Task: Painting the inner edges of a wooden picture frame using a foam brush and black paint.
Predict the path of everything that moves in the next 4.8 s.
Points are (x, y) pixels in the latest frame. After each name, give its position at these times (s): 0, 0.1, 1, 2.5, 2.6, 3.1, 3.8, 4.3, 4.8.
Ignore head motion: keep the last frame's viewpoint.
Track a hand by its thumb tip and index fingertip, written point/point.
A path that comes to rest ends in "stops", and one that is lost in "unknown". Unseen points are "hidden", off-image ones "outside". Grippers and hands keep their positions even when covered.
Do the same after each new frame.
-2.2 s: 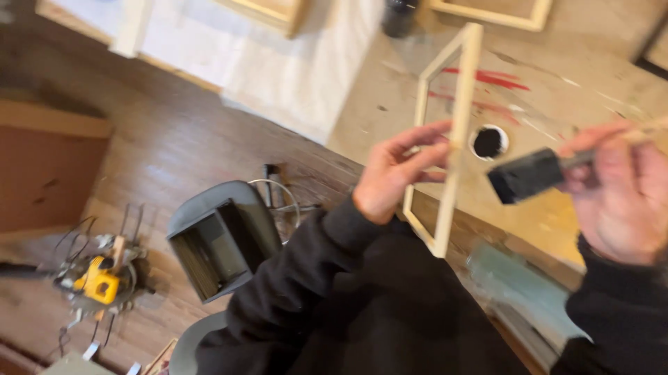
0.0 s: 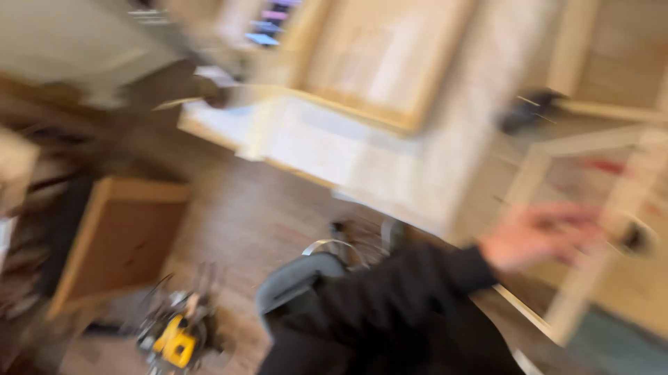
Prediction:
thin wooden picture frame: (572, 231) (553, 216) (633, 266) (637, 263) (636, 263) (634, 265) (649, 262) (641, 255) (633, 251)
left hand: (583, 233)/(595, 220) (562, 217)/(577, 202) (621, 246)/(647, 254) (616, 242)/(648, 256) (619, 244)/(652, 255) (615, 243)/(647, 255) (629, 240)/(665, 254) (622, 233)/(659, 244) (616, 230)/(653, 238)

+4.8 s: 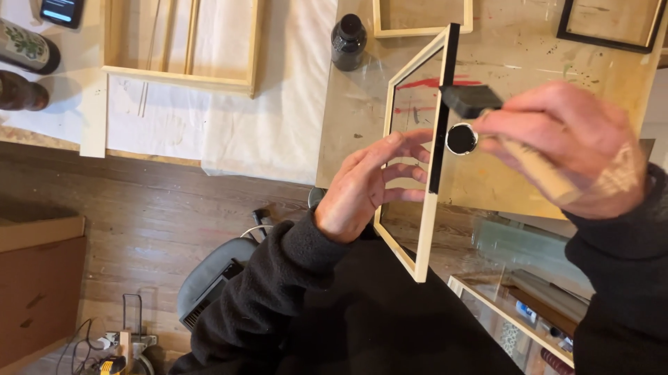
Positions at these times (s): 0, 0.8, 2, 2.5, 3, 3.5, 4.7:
thin wooden picture frame: (414, 152) (408, 146) (405, 155) (404, 154) stops
foam brush with wooden handle: (506, 138) (477, 256) (474, 275) (497, 294) (500, 304) (535, 278) (498, 228)
left hand: (392, 137)/(430, 136) (388, 129)/(427, 125) (381, 129)/(422, 118) (383, 126)/(424, 118) (383, 121)/(423, 115) (381, 120)/(421, 111) (378, 120)/(422, 110)
right hand: (485, 147)/(490, 121) (471, 281)/(458, 246) (464, 289)/(456, 264) (478, 306)/(472, 278) (480, 323)/(470, 295) (530, 308)/(505, 287) (487, 258)/(469, 252)

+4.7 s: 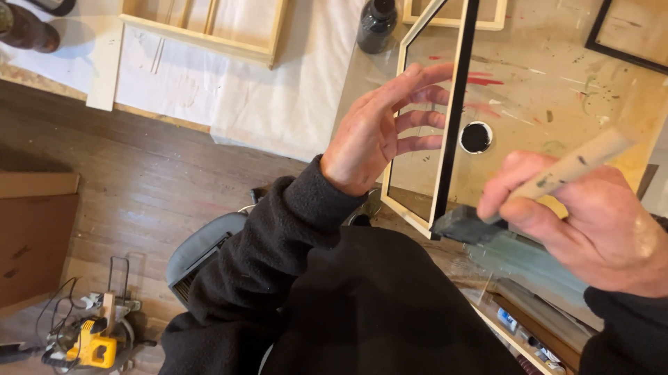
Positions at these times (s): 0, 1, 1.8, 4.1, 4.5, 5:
foam brush with wooden handle: (522, 194) (516, 304) (544, 222) outside (541, 178) (544, 60)
left hand: (409, 72)/(453, 71) (403, 71)/(446, 72) (407, 77)/(453, 76) (396, 87)/(446, 97) (399, 79)/(448, 88) (405, 91)/(453, 103)
right hand: (507, 222)/(486, 220) (498, 316)/(505, 297) (553, 244)/(527, 224) outside (534, 174)/(529, 192) (540, 60)/(522, 73)

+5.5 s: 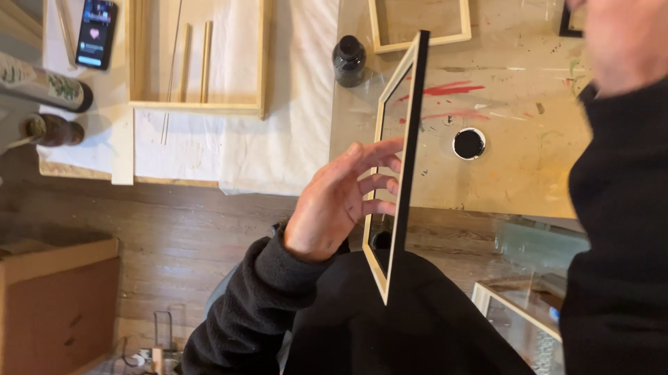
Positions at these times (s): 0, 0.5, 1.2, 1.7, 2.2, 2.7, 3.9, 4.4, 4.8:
thin wooden picture frame: (395, 164) (393, 160) (481, 166) (594, 200) (595, 195) (614, 197) stops
foam brush with wooden handle: (454, 118) (439, 134) (514, 161) outside outside (650, 190) (588, 163) outside outside
left hand: (354, 147)/(403, 147) (354, 135)/(400, 137) (461, 134)/(491, 148) (542, 177)/(562, 189) (535, 178)/(550, 186) (524, 213)/(510, 201) (465, 241)/(461, 228) (469, 186)/(452, 168) (458, 178)/(444, 167)
right hand: (587, 5)/(578, 31) (395, 162)/(436, 127) (470, 175)/(519, 150) (610, 206)/outside (624, 197)/outside (644, 189)/(641, 188) (598, 159)/(587, 162) outside outside

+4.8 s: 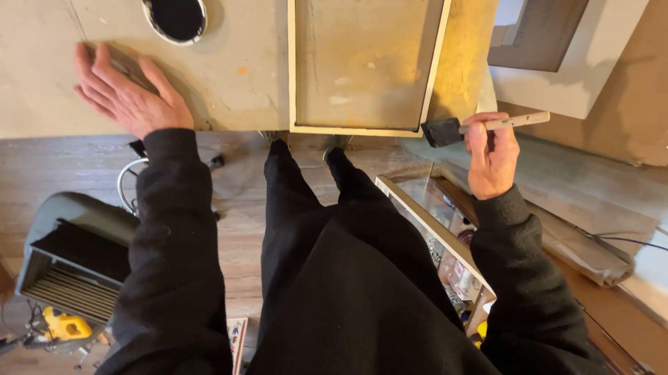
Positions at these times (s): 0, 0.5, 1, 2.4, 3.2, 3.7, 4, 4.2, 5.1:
foam brush with wooden handle: (484, 125) (467, 126) (474, 113) (489, 63) (460, 98) (471, 63) (488, 19) (471, 51) (492, 47)
left hand: (145, 58)/(101, 42) (147, 62)/(106, 45) (146, 69)/(104, 47) (149, 79)/(111, 57) stops
right hand: (474, 124)/(472, 123) (458, 125)/(456, 124) (461, 111)/(460, 109) (473, 71)/(471, 72) (453, 96)/(451, 95) (460, 66)/(458, 70) (473, 27)/(471, 28) (463, 50)/(461, 49) (474, 53)/(479, 48)

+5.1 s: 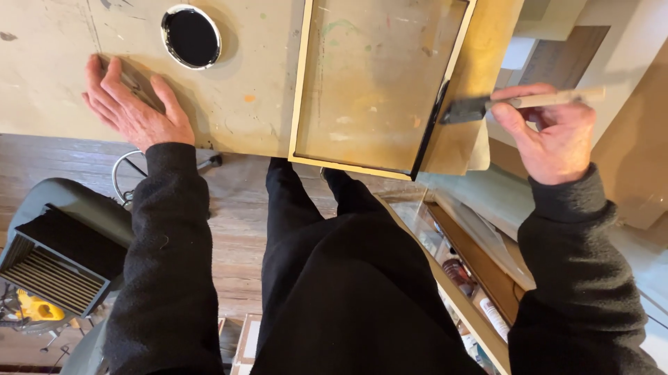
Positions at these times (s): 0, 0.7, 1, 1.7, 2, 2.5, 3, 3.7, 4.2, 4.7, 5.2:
foam brush with wooden handle: (517, 103) (495, 110) (512, 65) (518, 0) (531, 10) outside (523, 13) (514, 41) (492, 84) (485, 111) (471, 122)
right hand: (497, 107)/(502, 101) (483, 105)/(490, 108) (499, 75)/(502, 79) outside outside/(542, 1) outside unknown

